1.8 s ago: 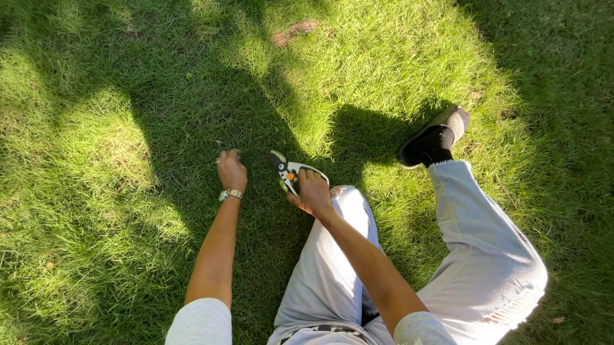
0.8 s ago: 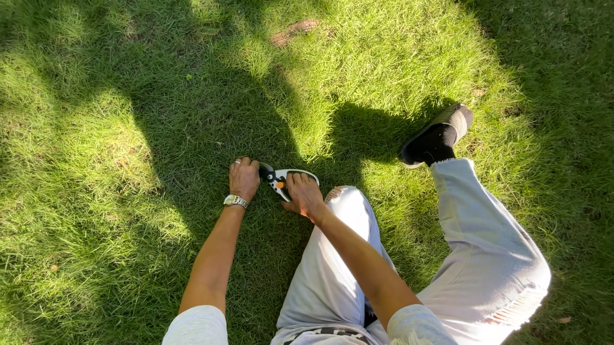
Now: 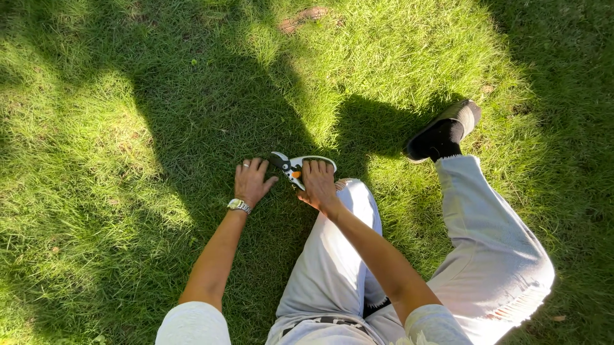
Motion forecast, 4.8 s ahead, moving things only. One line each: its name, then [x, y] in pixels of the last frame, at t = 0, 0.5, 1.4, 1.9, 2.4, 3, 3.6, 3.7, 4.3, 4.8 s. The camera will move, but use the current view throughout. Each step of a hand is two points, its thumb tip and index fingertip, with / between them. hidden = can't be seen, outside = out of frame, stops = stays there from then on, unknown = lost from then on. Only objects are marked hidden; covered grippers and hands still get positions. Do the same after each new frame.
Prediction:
white and black pruning shears with orange button: [296, 172] [291, 182] [302, 159] [304, 168] [300, 173] [295, 174] [294, 178] [290, 176] [317, 176] [301, 186]
left hand: [276, 176]/[264, 162] [257, 168]/[257, 167] [279, 181]/[277, 168] [262, 176]/[267, 171] [265, 173]/[267, 169] [260, 172]/[264, 168] [258, 174]/[262, 171] [256, 172]/[260, 170] [278, 190]/[271, 181] [265, 186]/[268, 182]
right hand: [299, 197]/[307, 166] [297, 205]/[300, 176] [312, 182]/[312, 153] [320, 181]/[310, 155] [308, 182]/[303, 169] [302, 190]/[301, 172] [300, 199]/[301, 173] [295, 195]/[301, 179] [328, 198]/[319, 164] [310, 206]/[303, 177]

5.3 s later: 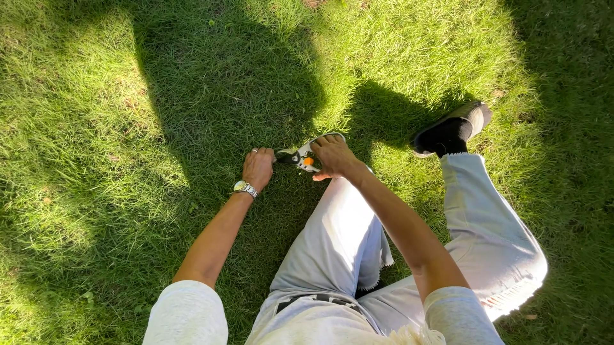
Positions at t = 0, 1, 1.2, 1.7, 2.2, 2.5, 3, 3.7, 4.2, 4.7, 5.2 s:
white and black pruning shears with orange button: [309, 160] [311, 170] [303, 172] [312, 173] [314, 164] [317, 162] [303, 183] [313, 183] [299, 192] [296, 198] [301, 195]
left hand: [266, 160]/[268, 159] [269, 172]/[272, 172] [266, 174]/[270, 173] [262, 174]/[264, 172] [246, 169]/[248, 163] [288, 187]/[288, 174] [269, 182]/[273, 180] [278, 186]/[276, 173] [273, 181]/[276, 180] [272, 181]/[274, 180] [253, 170]/[254, 166]
right hand: [316, 183]/[312, 148] [318, 193]/[311, 159] [311, 192]/[307, 165] [320, 195]/[314, 163] [320, 183]/[323, 162] [319, 185]/[326, 151] [310, 206]/[309, 174] [318, 206]/[322, 176] [302, 215]/[311, 190] [297, 218]/[306, 195] [302, 218]/[313, 193]

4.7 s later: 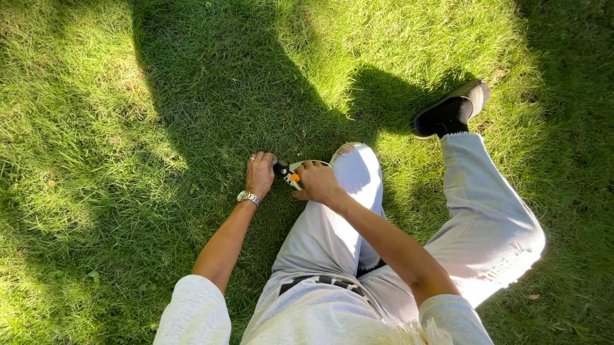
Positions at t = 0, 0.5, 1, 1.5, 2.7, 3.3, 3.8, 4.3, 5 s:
white and black pruning shears with orange button: [296, 177] [300, 174] [286, 151] [282, 150] [286, 151] [280, 143] [286, 147] [293, 143] [284, 146]
left hand: [271, 162]/[273, 161] [252, 152]/[254, 148] [256, 135]/[260, 124] [252, 130]/[255, 128] [256, 125]/[260, 121] [255, 122]/[257, 119] [261, 120]/[261, 110] [270, 123]/[272, 120] [265, 117]/[263, 118]
right hand: [296, 196]/[305, 174] [301, 196]/[312, 172] [282, 177]/[299, 151] [283, 174]/[295, 144] [282, 173]/[300, 146] [280, 166]/[289, 149] [280, 168]/[300, 145] [284, 162]/[305, 148] [278, 167]/[296, 146]

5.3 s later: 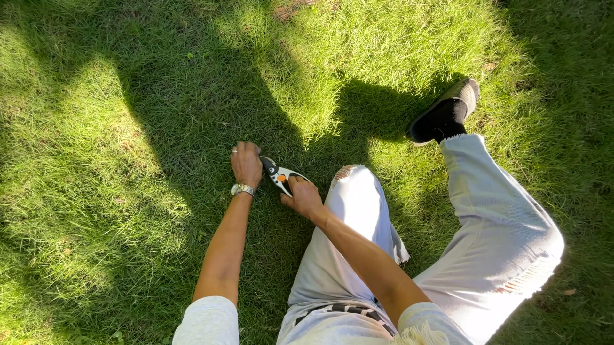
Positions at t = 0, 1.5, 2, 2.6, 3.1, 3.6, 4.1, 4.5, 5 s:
white and black pruning shears with orange button: [282, 178] [277, 166] [282, 172] [275, 166] [272, 166] [279, 171] [261, 165] [265, 166] [273, 169]
left hand: [257, 150]/[256, 151] [239, 146]/[239, 144] [249, 149]/[255, 145] [249, 146]/[250, 144] [225, 144]/[225, 130] [235, 152]/[238, 148] [236, 150]/[236, 148] [236, 148]/[236, 147] [222, 146]/[221, 138]
right hand: [281, 198]/[292, 186] [277, 185]/[287, 171] [278, 195]/[295, 170] [278, 187]/[285, 171] [268, 189]/[286, 161] [277, 195]/[290, 163] [266, 186]/[271, 161] [267, 189]/[277, 161] [273, 191]/[284, 165]

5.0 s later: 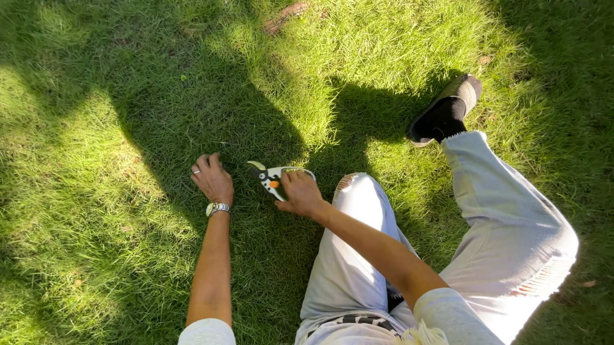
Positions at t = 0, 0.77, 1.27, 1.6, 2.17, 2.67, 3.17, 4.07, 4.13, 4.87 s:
white and black pruning shears with orange button: [274, 183] [262, 171] [261, 178] [253, 174] [286, 187] [269, 187] [273, 187] [275, 181] [275, 180] [270, 186]
left hand: [222, 164]/[220, 157] [233, 161]/[233, 157] [231, 162]/[231, 158] [226, 160]/[226, 156] [250, 165]/[245, 158] [239, 173]/[240, 170] [218, 172]/[218, 164] [248, 170]/[251, 164] stops
right hand: [276, 206]/[285, 179] [268, 193]/[271, 164] [266, 199]/[274, 173] [258, 196]/[262, 179] [285, 210]/[297, 183] [272, 212]/[281, 178] [277, 209]/[285, 184] [279, 203]/[285, 171] [280, 201]/[285, 173] [272, 209]/[281, 180]

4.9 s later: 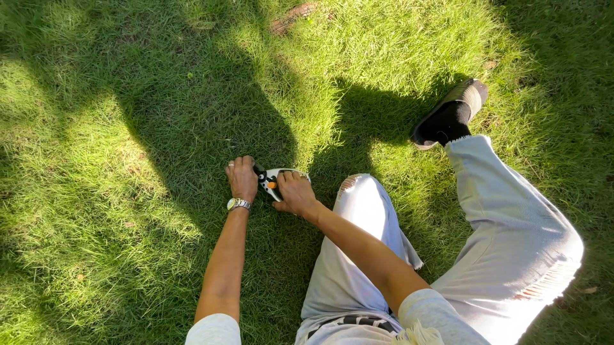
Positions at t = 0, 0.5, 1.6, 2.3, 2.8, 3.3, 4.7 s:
white and black pruning shears with orange button: [272, 184] [273, 183] [286, 189] [283, 189] [289, 191] [290, 195] [284, 191]
left hand: [249, 166]/[250, 162] [247, 165]/[247, 160] [255, 175]/[257, 170] [256, 177]/[259, 173] [227, 171]/[228, 162] [249, 180]/[250, 178] [227, 179]/[225, 164]
right hand: [275, 207]/[283, 178] [275, 205]/[283, 180] [290, 213]/[296, 185] [287, 211]/[293, 189] [294, 215]/[298, 188] [295, 219]/[300, 188] [286, 215]/[293, 186]

